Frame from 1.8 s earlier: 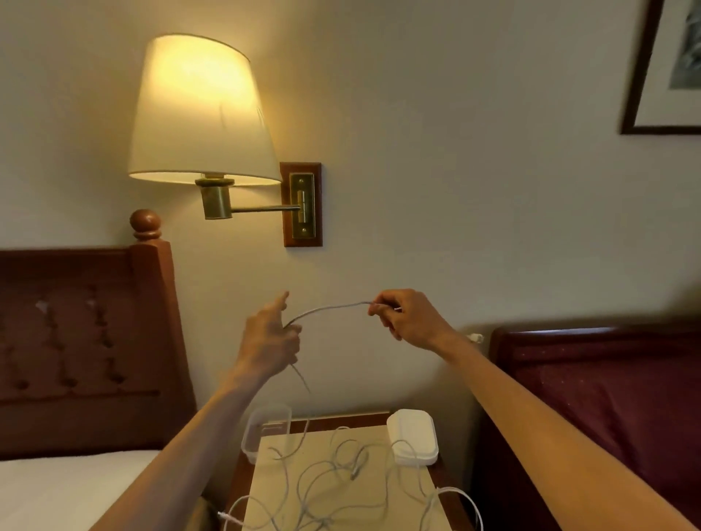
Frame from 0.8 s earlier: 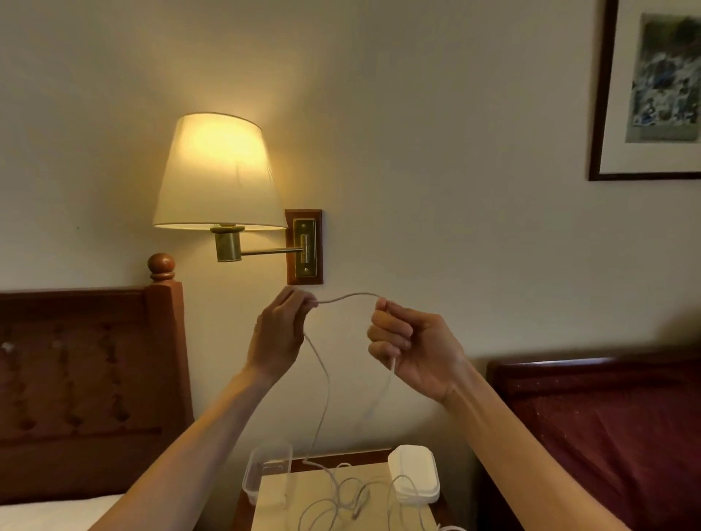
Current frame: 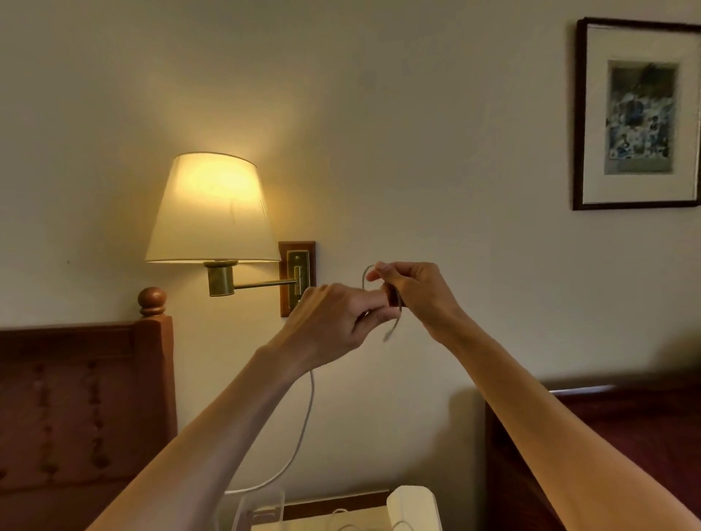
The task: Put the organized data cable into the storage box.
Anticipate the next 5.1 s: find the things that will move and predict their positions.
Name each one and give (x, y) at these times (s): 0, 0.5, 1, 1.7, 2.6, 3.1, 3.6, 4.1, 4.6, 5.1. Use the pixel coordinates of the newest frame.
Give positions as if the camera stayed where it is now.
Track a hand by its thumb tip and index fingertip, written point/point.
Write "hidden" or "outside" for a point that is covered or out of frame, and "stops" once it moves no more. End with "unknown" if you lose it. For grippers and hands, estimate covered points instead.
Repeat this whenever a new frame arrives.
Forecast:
light grey data cable: (311, 383) (339, 356) (350, 340) (361, 384) (343, 398) (380, 350) (355, 389) (352, 400) (325, 389) (326, 394)
left hand: (395, 309)/(384, 315) (362, 290)/(345, 295) (342, 321)/(334, 345) (369, 413)/(349, 442) (340, 344)/(343, 382) (286, 400)/(291, 419) (349, 363)/(341, 374) (338, 360)/(346, 393) (314, 352)/(320, 385) (315, 357)/(324, 388)
right hand: (381, 262)/(370, 280) (365, 302)/(349, 324) (375, 310)/(375, 321) (371, 334)/(355, 356) (355, 356)/(355, 372) (402, 326)/(406, 334) (352, 352)/(346, 387) (351, 355)/(349, 386) (357, 377)/(348, 384) (347, 376)/(344, 375)

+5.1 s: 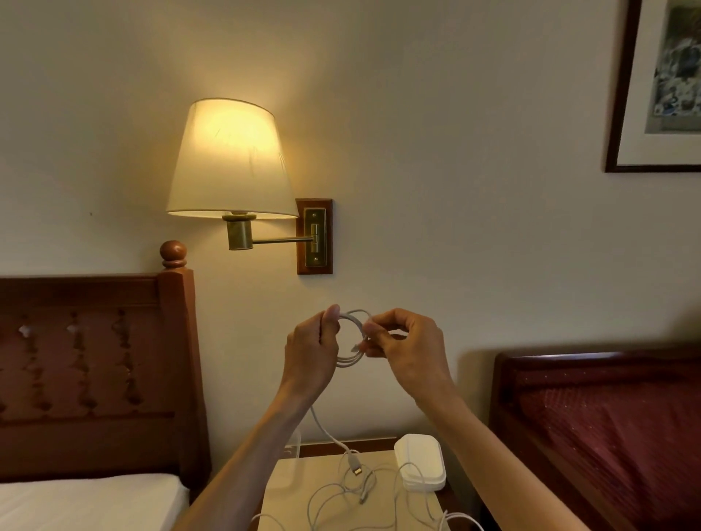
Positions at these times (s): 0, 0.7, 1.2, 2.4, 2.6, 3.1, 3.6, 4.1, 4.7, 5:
light grey data cable: (346, 340) (347, 339) (356, 349) (373, 355) (370, 359) (372, 369) (366, 349) (364, 350) (362, 363) (353, 385)
left hand: (336, 305)/(344, 335) (328, 302)/(339, 336) (340, 311)/(346, 347) (365, 343)/(363, 363) (356, 335)/(357, 341) (343, 343)/(354, 330) (349, 331)/(365, 340) (347, 344)/(340, 363) (331, 361)/(344, 364) (331, 374)/(351, 381)
right hand: (367, 324)/(364, 323) (358, 358)/(361, 331) (370, 335)/(355, 348) (373, 326)/(363, 346) (372, 327)/(363, 346) (366, 324)/(366, 359) (378, 304)/(367, 333) (370, 308)/(361, 337) (370, 319)/(370, 350) (372, 344)/(359, 371)

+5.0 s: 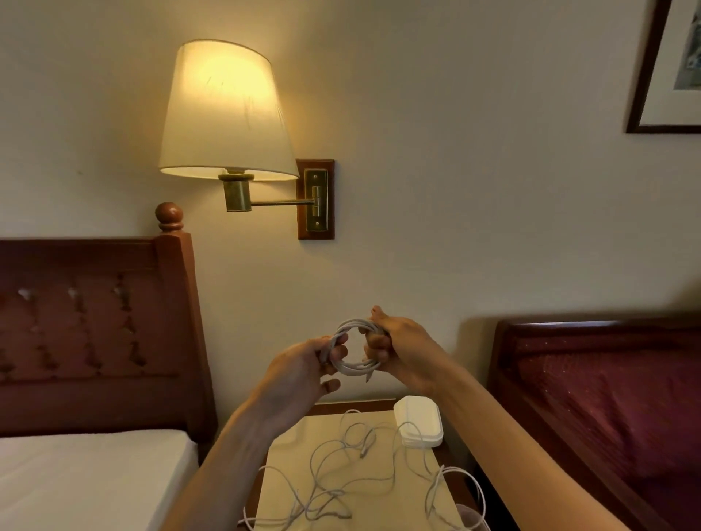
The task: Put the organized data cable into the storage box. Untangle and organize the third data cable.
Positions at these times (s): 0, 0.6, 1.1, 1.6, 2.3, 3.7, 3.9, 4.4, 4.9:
light grey data cable: (356, 348) (337, 516) outside outside outside outside stops
white data cable: (342, 446) (342, 446) (342, 446) (342, 446) (342, 446) (295, 397) (312, 407) (326, 375) (331, 375)
left hand: (333, 337)/(354, 344) (292, 495)/(295, 491) outside outside outside (304, 428)/(305, 429) (337, 475)/(331, 481) (328, 374)/(330, 377) (323, 341)/(330, 341)
right hand: (375, 308)/(362, 335) (340, 512)/(332, 522) outside outside outside (340, 459)/(336, 447) (333, 489)/(333, 489) (354, 438)/(352, 442) (352, 386)/(349, 394)

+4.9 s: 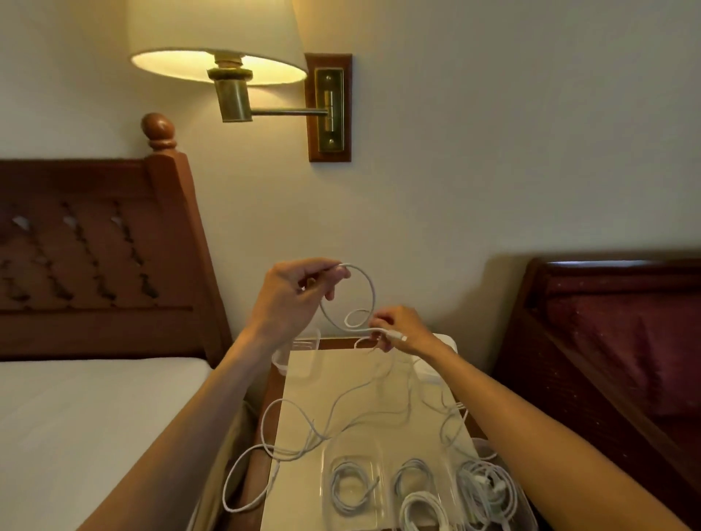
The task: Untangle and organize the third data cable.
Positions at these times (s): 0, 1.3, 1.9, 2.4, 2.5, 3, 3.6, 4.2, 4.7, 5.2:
white data cable: (356, 312) (344, 303) (337, 300) (351, 286) (359, 285) (346, 284) (408, 208) (442, 227) (400, 240) (447, 188)
left hand: (341, 271)/(349, 271) (289, 279)/(290, 265) (335, 244)/(344, 247) (352, 287)/(353, 316) (359, 297)/(352, 329) (406, 214)/(391, 248) (383, 189)/(373, 225) (445, 303)/(422, 323) (388, 178)/(381, 207) (314, 261)/(318, 283)
right hand: (371, 319)/(368, 327) (410, 236)/(408, 251) (388, 259)/(378, 285) (442, 190)/(443, 199) (462, 171)/(461, 178) (399, 209)/(381, 237) (441, 165)/(454, 182) (443, 149)/(429, 176) (417, 194)/(413, 230) (486, 136)/(492, 153)

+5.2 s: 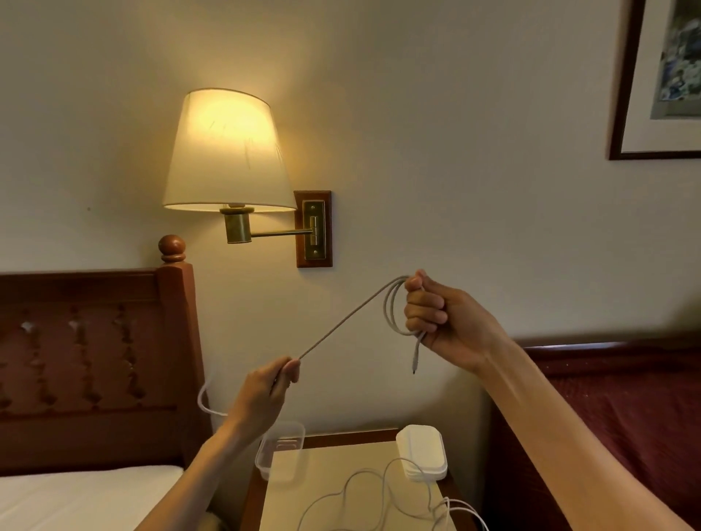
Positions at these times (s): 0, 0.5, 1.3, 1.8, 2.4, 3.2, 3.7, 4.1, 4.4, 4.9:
white data cable: (394, 304) (369, 342) (387, 330) (362, 360) (358, 352) (343, 359) (350, 361) (340, 363) (338, 380) (346, 472)
left hand: (298, 362)/(301, 381) (350, 312)/(342, 337) (347, 422)/(344, 442) (323, 346)/(334, 342) (341, 318)/(365, 348) (324, 325)/(339, 350) (330, 329)/(343, 363) (316, 329)/(327, 362) (313, 347)/(324, 373) (311, 460)/(336, 478)
right hand: (414, 272)/(417, 285) (368, 322)/(358, 351) (391, 296)/(380, 326) (359, 327)/(352, 354) (364, 307)/(361, 340) (367, 355)/(364, 365) (363, 340)/(365, 340) (351, 386)/(354, 334) (365, 406)/(352, 385) (363, 468)/(346, 472)

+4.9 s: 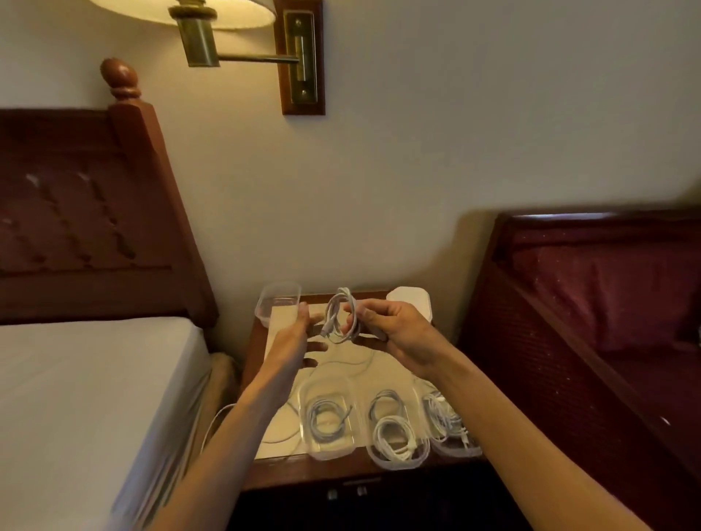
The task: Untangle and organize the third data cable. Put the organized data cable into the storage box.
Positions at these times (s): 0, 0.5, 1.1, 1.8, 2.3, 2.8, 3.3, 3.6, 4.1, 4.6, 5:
white data cable: (341, 316) (325, 421) (328, 421) (339, 423) stops
clear plastic storage box: (278, 304) (278, 304) (278, 304) (278, 304) (276, 293) (258, 311) (254, 392) (241, 413) (242, 420) (259, 398) (260, 391)
tangle of long white cables: (356, 360) (356, 360) (356, 360) (356, 360) (356, 360) (356, 360) (356, 360) (362, 349) (368, 345) (360, 320) (348, 327)
left hand: (307, 305)/(331, 321) (302, 422)/(303, 412) (308, 418)/(313, 405) (271, 320)/(273, 326) (263, 314)/(265, 318) (254, 331)/(252, 328) (239, 406)/(248, 397) (230, 422)/(234, 412) (234, 432)/(233, 417) (249, 412)/(250, 405) (266, 367)/(260, 371)
right hand: (358, 309)/(342, 312) (334, 468)/(335, 461) (340, 424)/(332, 411) (305, 335)/(299, 336) (288, 310)/(294, 308) (293, 347)/(291, 339) (288, 407)/(279, 366) (274, 420)/(274, 391) (283, 362)/(286, 365) (298, 320)/(294, 310) (347, 323)/(342, 321)

